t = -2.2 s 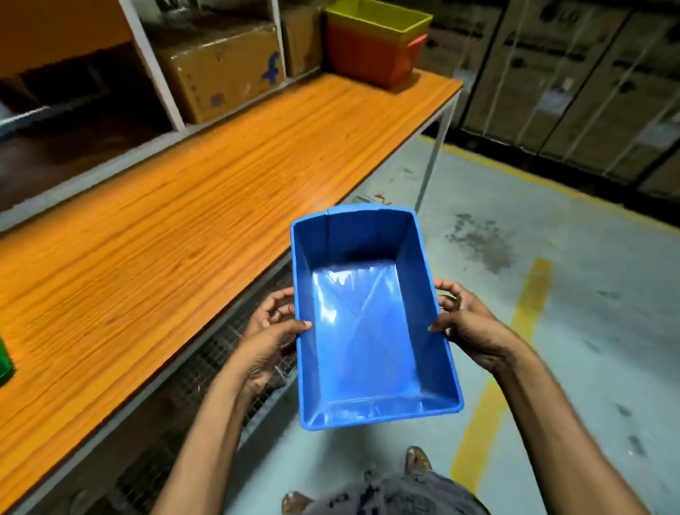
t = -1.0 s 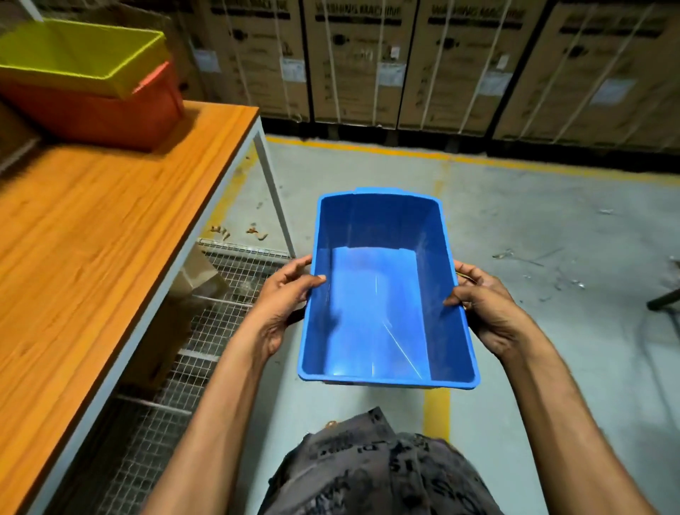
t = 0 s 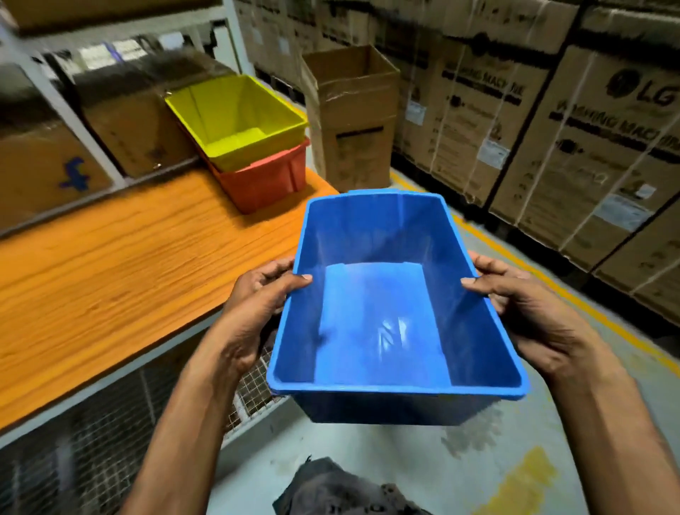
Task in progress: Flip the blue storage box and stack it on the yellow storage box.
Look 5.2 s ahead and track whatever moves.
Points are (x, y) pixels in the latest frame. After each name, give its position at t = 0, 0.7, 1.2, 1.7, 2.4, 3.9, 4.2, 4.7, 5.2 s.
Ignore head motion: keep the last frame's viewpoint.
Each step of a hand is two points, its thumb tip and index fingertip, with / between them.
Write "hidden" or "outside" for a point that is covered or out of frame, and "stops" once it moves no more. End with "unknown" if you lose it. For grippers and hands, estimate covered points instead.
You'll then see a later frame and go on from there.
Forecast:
blue plastic storage box: (385, 306) (296, 256) (248, 204) (192, 28) outside (174, 9) (221, 18) outside (211, 14)
left hand: (308, 282)/(316, 263) (214, 259)/(216, 245) (174, 243)/(155, 227) (100, 41)/(77, 12) (143, 20)/outside outside outside outside (123, 4)/(138, 12)
right hand: (460, 290)/(441, 263) (345, 211)/(323, 202) (306, 166)/(269, 143) (269, 27)/outside (271, 29)/outside outside outside (266, 1)/outside (271, 15)/outside

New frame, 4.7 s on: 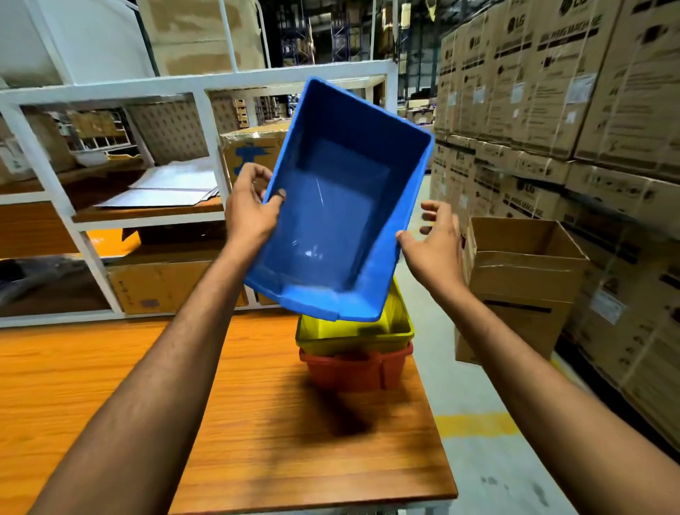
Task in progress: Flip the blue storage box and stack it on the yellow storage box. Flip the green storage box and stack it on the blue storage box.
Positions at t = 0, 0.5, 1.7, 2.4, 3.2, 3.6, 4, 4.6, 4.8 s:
blue plastic storage box: (340, 204) (341, 238) (351, 269) (349, 286) (354, 288) (354, 288) (354, 288) hidden hidden
left hand: (283, 195)/(273, 185) (278, 221)/(288, 224) (300, 249)/(302, 250) (306, 279)/(305, 277) (298, 264)/(298, 265) (285, 366)/(279, 349) outside outside outside
right hand: (399, 234)/(410, 213) (401, 244)/(397, 214) (395, 253)/(392, 247) (394, 280)/(389, 276) (403, 266)/(400, 263) (387, 366)/(379, 352) outside/(299, 499) outside outside

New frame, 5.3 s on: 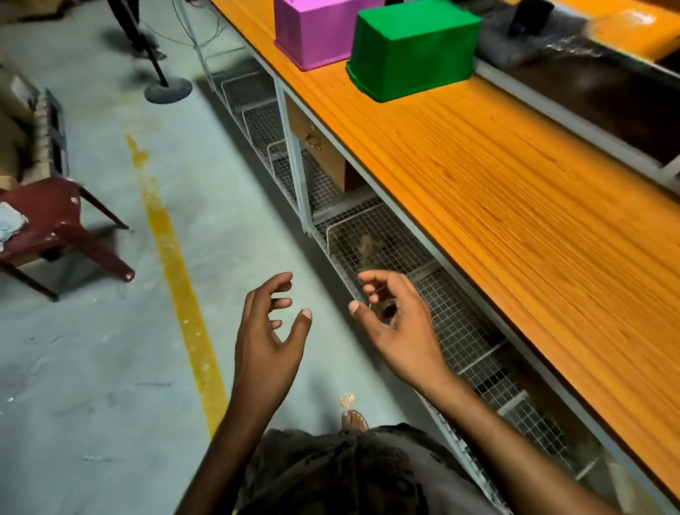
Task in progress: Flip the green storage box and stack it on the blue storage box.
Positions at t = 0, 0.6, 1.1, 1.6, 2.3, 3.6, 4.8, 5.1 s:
green plastic storage box: (414, 49) (414, 49) (414, 49) (414, 49) (408, 51) (404, 34) (388, 36) (396, 39)
left hand: (306, 313)/(293, 278) (258, 136)/(250, 103) (289, 71)/(286, 43) (310, 35)/(314, 10) (350, 42)/(362, 19) outside outside outside
right hand: (354, 304)/(361, 279) (289, 138)/(300, 116) (313, 73)/(326, 56) (325, 40)/(336, 21) (355, 46)/(396, 32) outside outside outside

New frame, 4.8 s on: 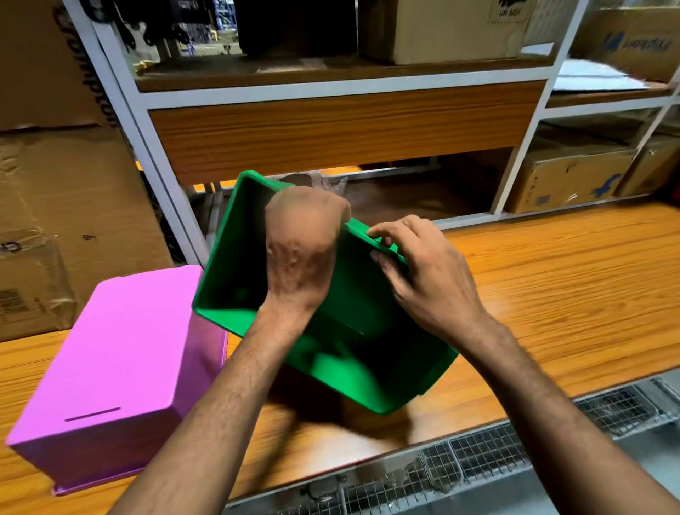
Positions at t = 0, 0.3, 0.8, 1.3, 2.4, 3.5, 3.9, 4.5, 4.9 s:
green plastic storage box: (335, 297) (343, 292) (383, 254) (385, 261) (460, 371) outside outside outside outside
left hand: (329, 215)/(336, 214) (312, 242)/(285, 216) (316, 269)/(311, 248) (366, 286)/(353, 236) (379, 363)/(386, 340) outside outside outside outside
right hand: (378, 256)/(374, 237) (401, 257)/(400, 244) (443, 267)/(449, 256) (432, 290)/(434, 278) (525, 415)/(546, 346) outside outside outside outside

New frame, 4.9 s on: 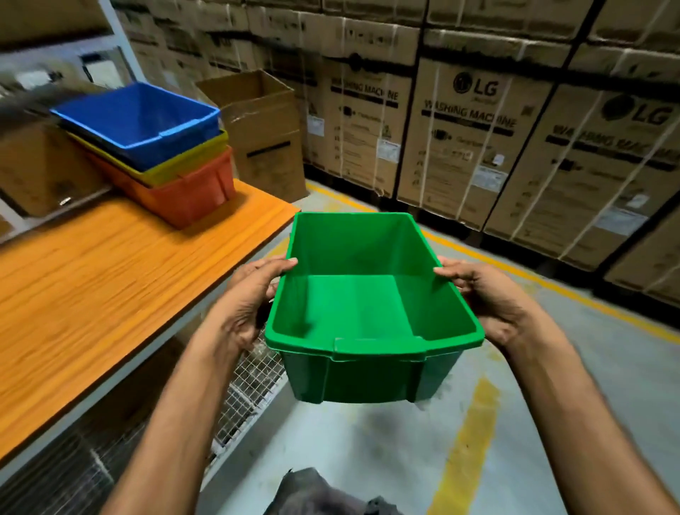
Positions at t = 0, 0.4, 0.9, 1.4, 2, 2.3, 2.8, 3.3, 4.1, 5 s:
green plastic storage box: (367, 303) (339, 204) (317, 139) (316, 151) (316, 139) (331, 83) (285, 42) (167, 47) (126, 82) (136, 107)
left hand: (298, 263)/(298, 256) (279, 185)/(277, 168) (271, 135)/(260, 104) (308, 111)/(312, 96) (308, 92)/(297, 68) (308, 94)/(279, 74) (263, 41)/(246, 30) outside/(86, 11) (63, 68)/(63, 72) (87, 100)/(87, 106)
right hand: (434, 276)/(411, 258) (395, 178)/(380, 163) (354, 111)/(351, 99) (342, 109)/(328, 92) (347, 88)/(342, 74) (372, 69)/(374, 54) (327, 49)/(331, 35) outside (171, 45)/(155, 36) (180, 81)/(172, 80)

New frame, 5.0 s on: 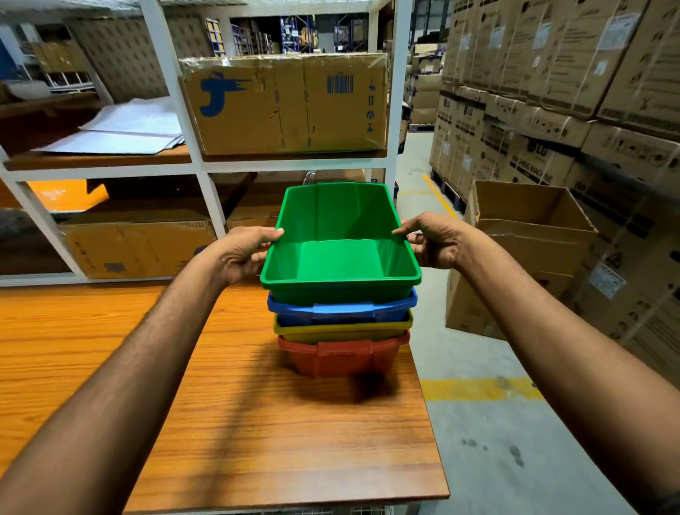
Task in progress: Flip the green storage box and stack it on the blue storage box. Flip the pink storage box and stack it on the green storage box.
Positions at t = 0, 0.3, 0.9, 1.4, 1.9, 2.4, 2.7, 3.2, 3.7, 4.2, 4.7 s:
left hand: (283, 235)/(288, 234) (282, 236)/(285, 234) (268, 242)/(258, 234) (285, 400)/(266, 371) outside outside outside outside outside outside outside
right hand: (396, 241)/(391, 233) (396, 241)/(394, 234) (411, 243)/(416, 220) (370, 374)/(366, 349) outside outside outside outside outside outside outside

